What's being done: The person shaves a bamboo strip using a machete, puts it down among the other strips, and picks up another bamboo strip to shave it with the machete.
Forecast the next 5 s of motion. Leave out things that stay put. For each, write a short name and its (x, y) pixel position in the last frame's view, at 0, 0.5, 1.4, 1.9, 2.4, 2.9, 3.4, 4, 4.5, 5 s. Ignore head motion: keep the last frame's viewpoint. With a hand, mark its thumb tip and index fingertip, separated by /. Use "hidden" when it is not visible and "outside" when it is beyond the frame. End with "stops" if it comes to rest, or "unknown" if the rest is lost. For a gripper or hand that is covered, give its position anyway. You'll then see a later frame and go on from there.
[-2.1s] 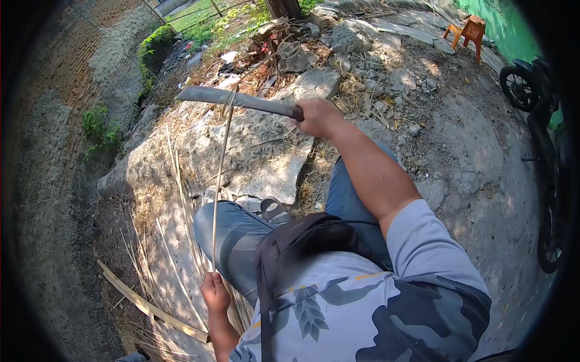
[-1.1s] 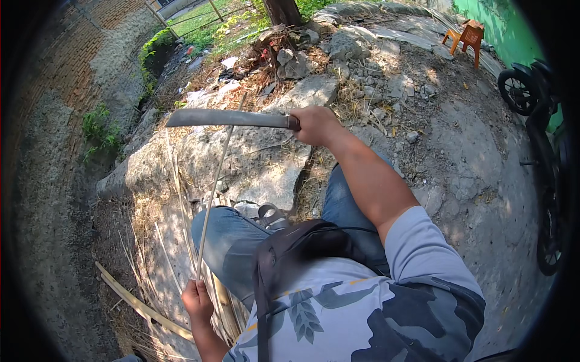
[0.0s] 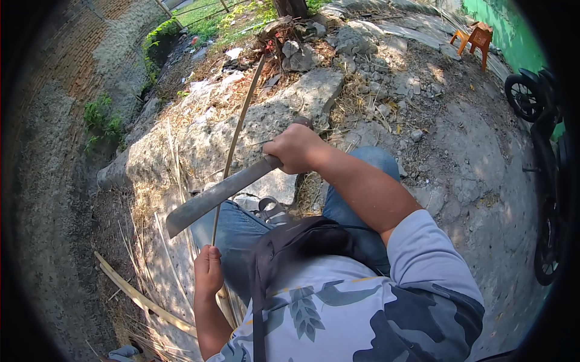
machete: (236, 183) (229, 172) (235, 151) (229, 173) (255, 86) (239, 191) (230, 195) (218, 183) (227, 185) (228, 169)
thin bamboo strip: (228, 163) (230, 162) (224, 172) (222, 160) (224, 170) (232, 164) (236, 161) (220, 152) (218, 153) (226, 151)
left hand: (212, 246)/(218, 257) (213, 248)/(220, 260) (212, 260)/(216, 273) (215, 248)/(221, 263) (215, 260)/(218, 273) (218, 253)/(221, 266) (224, 246)/(228, 258) (235, 236)/(225, 244) (237, 234)/(226, 241) (240, 233)/(229, 239)
right hand: (282, 161)/(279, 155) (282, 155)/(282, 150) (292, 140)/(294, 135) (278, 155)/(279, 149) (294, 119)/(303, 116) (283, 164)/(280, 157) (280, 171)/(275, 165) (274, 169)/(273, 162) (286, 164)/(281, 159) (286, 155)/(284, 149)

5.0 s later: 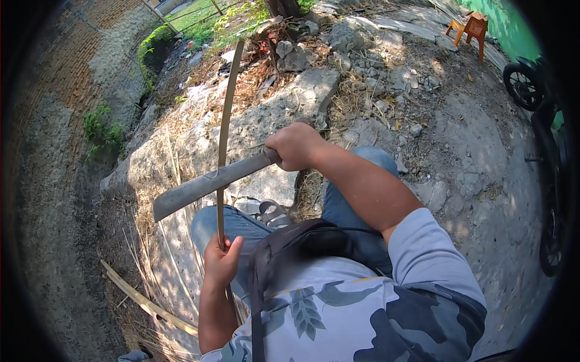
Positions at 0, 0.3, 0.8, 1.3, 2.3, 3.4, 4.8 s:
machete: (225, 176) (228, 204) (228, 202) (222, 171) (230, 191) (223, 145) (229, 148)
thin bamboo strip: (222, 157) (232, 159) (232, 161) (226, 164) (234, 172) (231, 171) (232, 176)
left hand: (240, 238)/(230, 244) (243, 239)/(233, 245) (246, 245)/(233, 252) (240, 253)/(228, 261) (237, 257)/(227, 267) (229, 254)/(229, 261) (228, 257)/(231, 263)
right hand: (282, 158)/(280, 152) (272, 174)/(268, 168) (275, 178)/(269, 172) (278, 162)/(274, 156) (281, 164)/(275, 159) (284, 150)/(280, 142) (281, 151)/(282, 145)

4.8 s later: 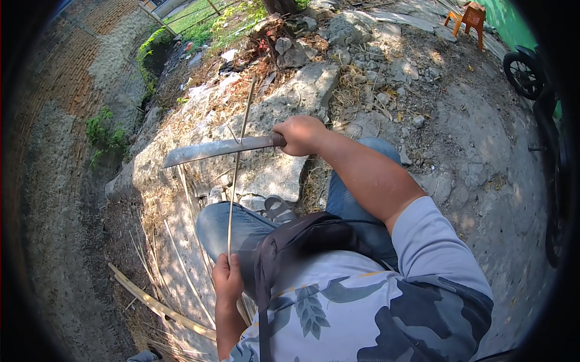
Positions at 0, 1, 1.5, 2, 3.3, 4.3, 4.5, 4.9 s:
machete: (232, 146) (233, 147) (233, 147) (234, 146) (227, 134) (235, 165) (235, 119) (241, 202)
right hand: (284, 146)/(284, 140) (289, 147)/(285, 141) (287, 148)/(284, 141) (289, 146)/(284, 139) (286, 140)/(284, 133) (288, 147)/(285, 142) (290, 132)/(289, 126) (283, 166)/(278, 161)

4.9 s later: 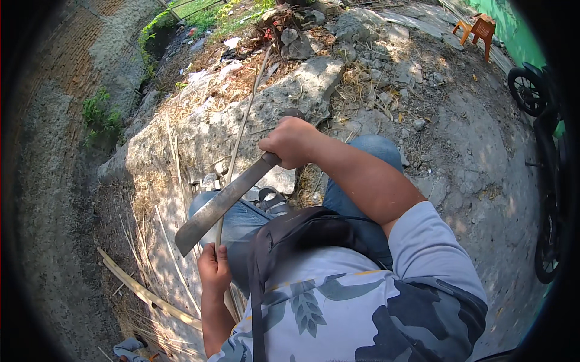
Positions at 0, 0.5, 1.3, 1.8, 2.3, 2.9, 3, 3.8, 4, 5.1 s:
machete: (236, 190) (226, 127) (237, 103) (239, 181) (227, 147) (234, 112) (230, 126) (223, 118) (232, 181) (233, 104)
thin bamboo strip: (233, 159) (218, 159) (228, 164) (245, 164) (236, 160) (239, 163) (238, 161) (226, 154) (231, 154) (229, 159)
right hand: (281, 156)/(277, 151) (285, 132)/(282, 126) (288, 126)/(288, 118) (285, 156)/(278, 151) (284, 141)/(281, 135) (287, 127)/(288, 121) (286, 132)/(286, 126) (281, 126)/(283, 118) (280, 155)/(275, 148) (283, 125)/(286, 119)

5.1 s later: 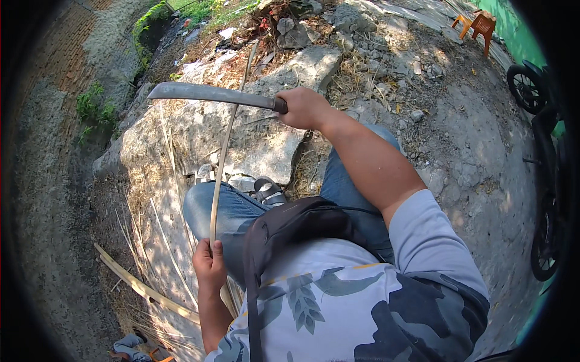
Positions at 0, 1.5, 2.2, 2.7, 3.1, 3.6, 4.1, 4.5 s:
machete: (227, 95) (225, 168) (226, 163) (228, 166) (228, 155) stops
thin bamboo strip: (223, 150) (237, 148) (240, 144) (241, 145) stops
left hand: (217, 240)/(218, 246) (225, 234)/(224, 241) stops
right hand: (278, 116)/(281, 109) (277, 148)/(271, 142) (280, 143)/(274, 137) (278, 145)/(272, 140) (282, 141)/(274, 136) stops

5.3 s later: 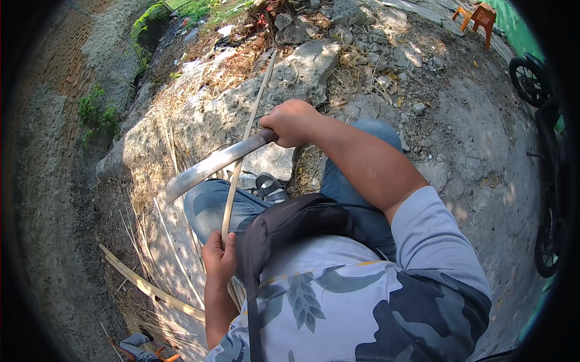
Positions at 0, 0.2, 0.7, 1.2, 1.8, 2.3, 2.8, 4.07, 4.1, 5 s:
machete: (229, 155) (229, 154) (229, 155) (230, 154) (226, 149) (226, 109) (226, 95) (227, 155) (227, 154) (225, 145)
thin bamboo strip: (244, 146) (243, 146) (244, 147) (244, 147) (244, 144) (241, 152) (239, 151) (231, 149) (231, 149) (228, 155)
right hand: (281, 138)/(275, 133) (281, 139)/(274, 134) (281, 140)/(274, 134) (281, 139)/(274, 134) (279, 137)/(274, 132) (282, 116)/(281, 109) (278, 110)/(281, 105) (279, 133)/(274, 128) stops

